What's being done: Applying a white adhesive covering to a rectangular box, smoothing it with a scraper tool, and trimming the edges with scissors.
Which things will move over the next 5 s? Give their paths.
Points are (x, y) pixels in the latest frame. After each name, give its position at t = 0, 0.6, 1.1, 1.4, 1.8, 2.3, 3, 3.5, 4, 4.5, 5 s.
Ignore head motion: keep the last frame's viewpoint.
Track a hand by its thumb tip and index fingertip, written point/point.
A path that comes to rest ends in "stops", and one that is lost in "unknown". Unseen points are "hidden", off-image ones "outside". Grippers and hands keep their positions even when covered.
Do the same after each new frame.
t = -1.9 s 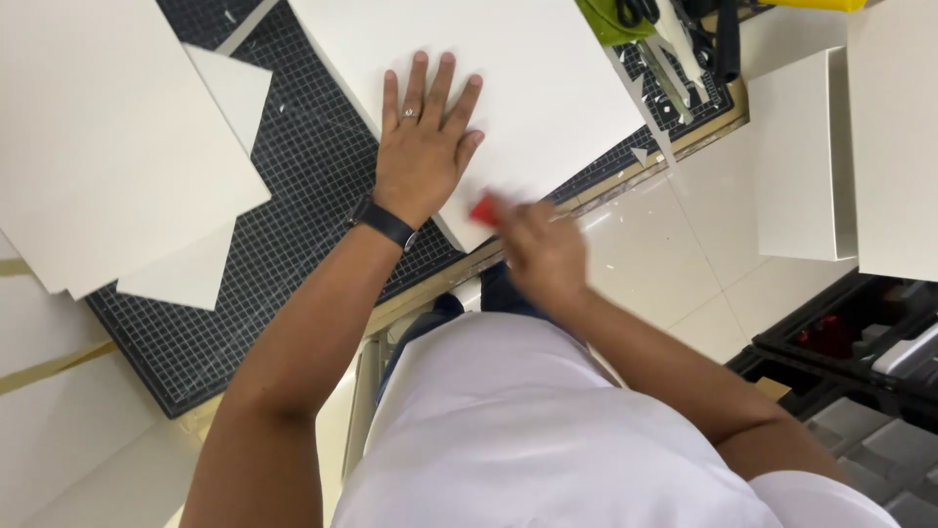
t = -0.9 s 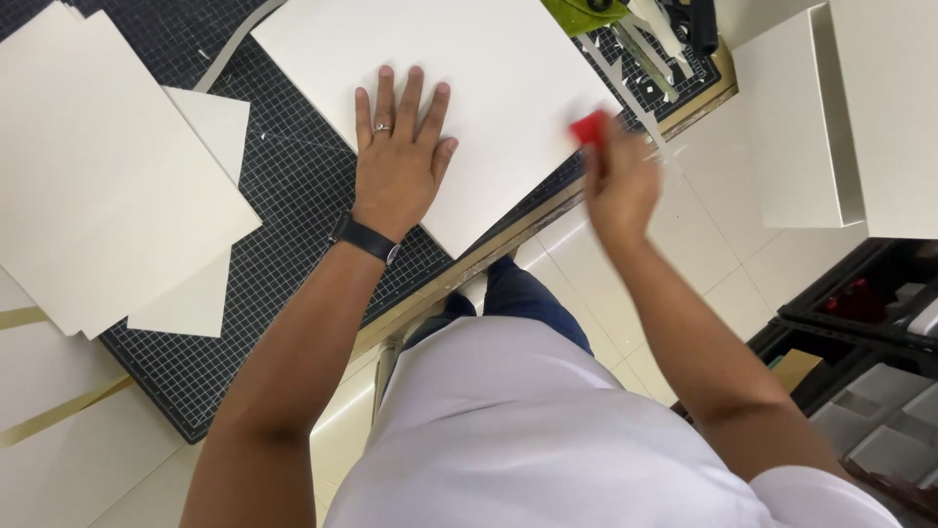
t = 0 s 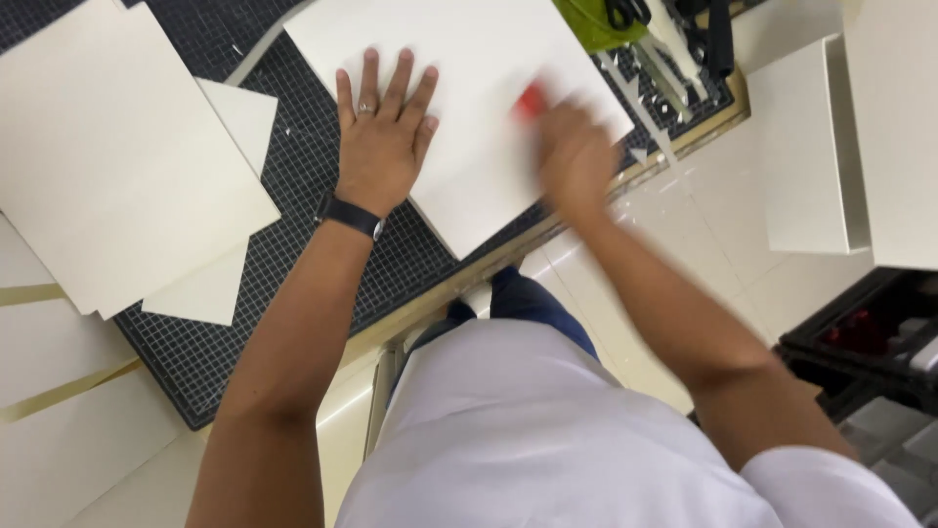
white rectangular box: (460, 81) (454, 86) (467, 81) (461, 88) (464, 94) (456, 83) (457, 79) (457, 76) (459, 86) (465, 82) (428, 81)
red plastic scraper: (531, 103) (484, 104) (606, 26) (616, 82) (629, 61) (574, 90) (564, 66) (606, 146) (620, 147) outside outside
left hand: (434, 118)/(434, 68) (422, 125)/(422, 75) (425, 119)/(427, 71) (463, 100)/(448, 46) (601, 196)/(599, 136) (520, 79)/(487, 27) (520, 75)/(494, 20) (520, 76)/(495, 23) (518, 80)/(493, 26) (541, 78)/(516, 24) (448, 239)/(435, 130)
right hand: (562, 124)/(561, 129) (510, 110)/(522, 107) (603, 44)/(621, 2) (611, 66)/(615, 44) (624, 76)/(619, 29) (586, 93)/(568, 75) (587, 69)/(560, 50) (624, 143)/(603, 136) (626, 147)/(620, 125) outside outside

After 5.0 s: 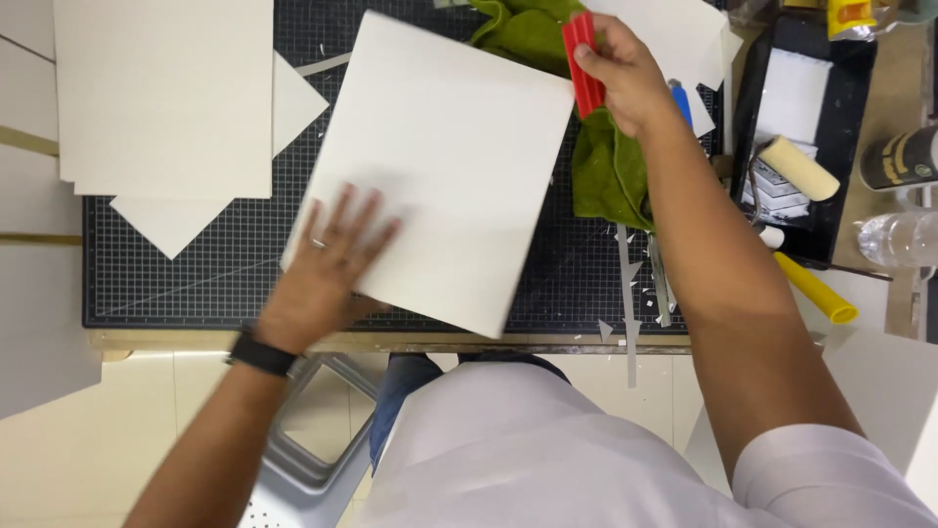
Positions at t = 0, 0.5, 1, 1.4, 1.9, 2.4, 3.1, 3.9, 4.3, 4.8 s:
white rectangular box: (428, 173) (370, 215) (369, 215) (371, 217) (372, 219) (367, 217) (364, 220) (372, 220) (371, 222) (364, 220)
red plastic scraper: (583, 65) (509, 237) (527, 253) (523, 240) (531, 266) (528, 272) (455, 100) (528, 260) (516, 261) (501, 277)
left hand: (374, 305)/(399, 220) (428, 206)/(414, 154) (475, 219)/(455, 165) stops
right hand: (577, 55)/(573, 25) (526, 232)/(498, 218) (547, 246)/(521, 238) (537, 239)/(516, 226) (552, 258)/(525, 252) (551, 264)/(523, 258) (467, 101)/(454, 80) (547, 254)/(524, 247) (538, 250)/(516, 252) (522, 267)/(501, 268)

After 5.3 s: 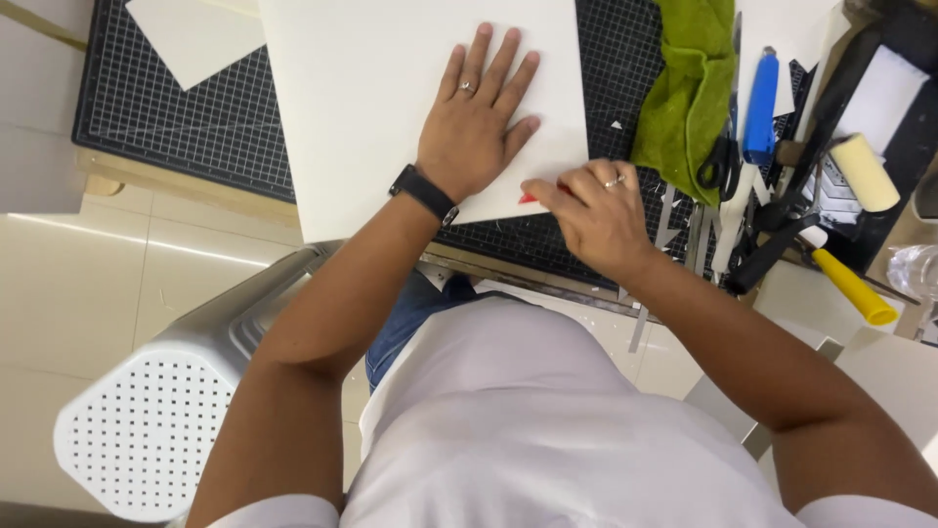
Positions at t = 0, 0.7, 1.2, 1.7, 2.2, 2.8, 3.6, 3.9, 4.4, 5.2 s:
white rectangular box: (425, 88) (416, 83) (402, 93) (402, 108) (402, 116) (404, 120) (390, 116) (375, 107) (395, 103) (419, 100)
red plastic scraper: (528, 198) (503, 198) (448, 204) (394, 213) (323, 232) (281, 221) (368, 217) (570, 181) (493, 122) (569, 167)
left hand: (541, 118)/(537, 53) (434, 141)/(443, 74) (396, 138)/(390, 70) (395, 141)/(387, 73) (380, 136)/(387, 75) (389, 140)/(391, 77) (377, 140)/(386, 80) (374, 137)/(379, 77) (355, 108)/(371, 57) (521, 173)/(520, 106)
right hand: (556, 191)/(527, 188) (538, 191)/(506, 189) (469, 202)/(451, 194) (424, 212)/(395, 203) (358, 227)/(320, 220) (331, 225)/(277, 210) (387, 261)/(369, 222) (569, 191)/(594, 167) (500, 145)/(504, 155) (581, 177)/(574, 146)

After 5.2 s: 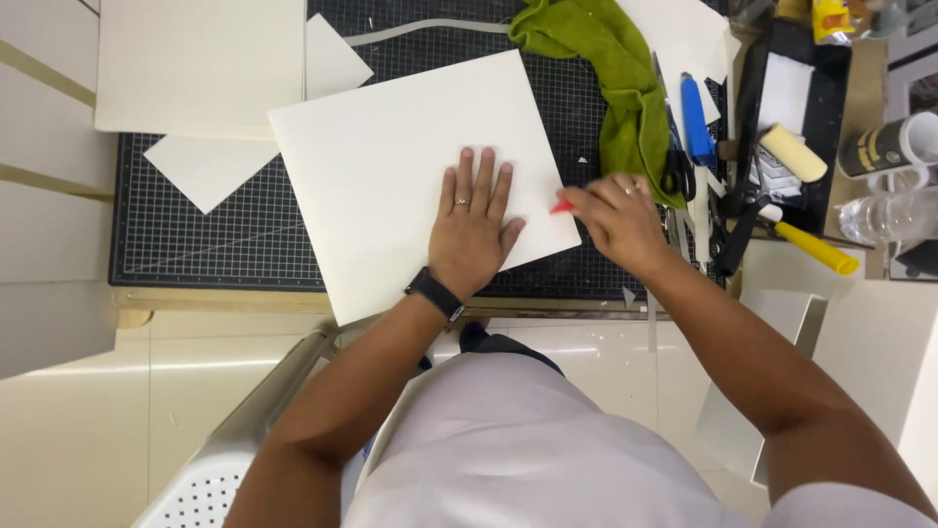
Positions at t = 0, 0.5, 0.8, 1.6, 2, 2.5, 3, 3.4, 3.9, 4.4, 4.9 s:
white rectangular box: (425, 182) (429, 182) (425, 180) (407, 191) (400, 193) (398, 194) (400, 197) (401, 209) (410, 191) (407, 191) (400, 186)
red plastic scraper: (561, 207) (500, 24) (513, 190) (387, 69) (348, 72) (293, 130) (255, 107) (268, 145) (315, 311) (304, 241) (316, 306)
left hand: (523, 221)/(509, 168) (525, 217)/(510, 161) (454, 174)/(426, 129) (469, 249)/(454, 203) (464, 248)/(450, 202) (461, 248)/(443, 202) (462, 254)/(446, 209) (461, 261)/(449, 219) (467, 255)/(454, 213) (395, 233)/(423, 196) (460, 246)/(456, 212)
right hand: (573, 213)/(561, 190) (510, 23)/(497, 1) (529, 189)/(505, 171) (415, 64)/(383, 58) (365, 72)/(340, 61) (311, 127)/(283, 120) (276, 111)/(241, 87) (287, 156)/(269, 139) (322, 282)/(312, 282) (288, 262)/(326, 233) (323, 293)/(306, 296)

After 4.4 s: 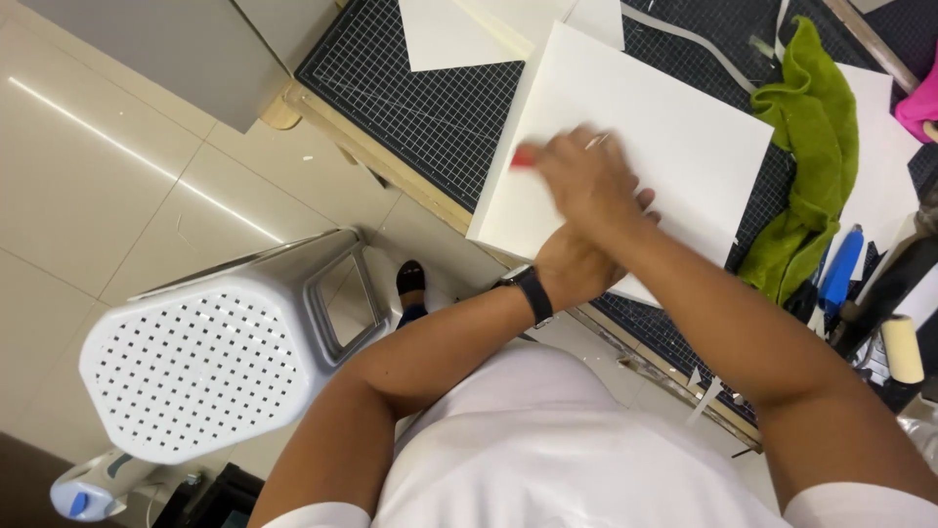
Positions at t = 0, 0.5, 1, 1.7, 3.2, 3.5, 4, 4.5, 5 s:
white rectangular box: (627, 173) (626, 165) (623, 166) (637, 167) (670, 180) (676, 181) (671, 186) (679, 190) (695, 191)
red plastic scraper: (523, 157) (496, 219) (573, 43) (556, 48) (714, 250) (738, 309) (706, 307) stops
black-handled scissors: (827, 288) (827, 288) (827, 288) (827, 288) (827, 288) (827, 288) (827, 288) (812, 290) (792, 318)
left hand: (593, 201)/(630, 186) (634, 248)/(665, 220) (637, 256)/(652, 214) (644, 254)/(649, 219) (654, 264)/(679, 217) (654, 265)/(685, 221) (727, 332)/(737, 309) (720, 335)/(737, 317) (618, 273)/(634, 218)
right hand: (512, 167)/(542, 163) (520, 213)/(497, 205) (587, 64)/(571, 44) (589, 49)/outside (743, 266)/(740, 242) (754, 327)/(771, 299) (781, 326)/(804, 318) (792, 297)/(805, 310) (775, 349)/(779, 346)

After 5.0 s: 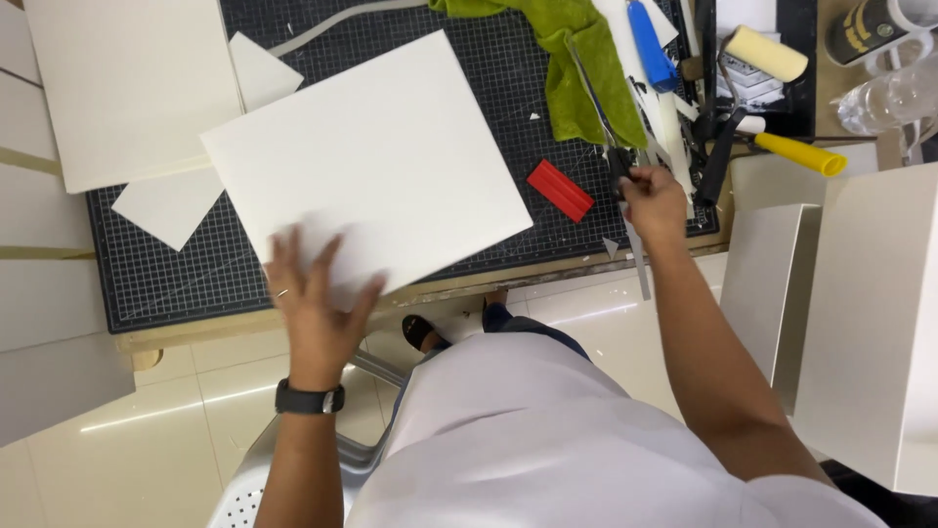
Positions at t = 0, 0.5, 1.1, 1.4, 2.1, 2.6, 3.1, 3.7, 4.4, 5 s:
white rectangular box: (369, 176) (358, 188) (398, 197) (457, 199) (221, 231) (326, 245) (380, 217) (381, 229) (376, 241) (378, 244)
black-handled scissors: (613, 147) (587, 164) stops
left hand: (384, 284)/(343, 241) (328, 324)/(241, 291) (260, 296)/(258, 256) (302, 251)/(318, 230) (192, 369)/(10, 208) (136, 222)/(62, 79) (265, 89)/outside (278, 87)/(325, 39) (271, 75)/(356, 55) (290, 92)/(364, 106)
right hand: (626, 182)/(632, 174) (562, 195)/(562, 179) (404, 425)/(373, 328) (317, 492)/(292, 386) (426, 237)/(472, 142) (483, 329)/(542, 248) (501, 365)/(542, 336) (507, 337)/(542, 328) (502, 335)/(534, 332) (502, 337)/(533, 332)

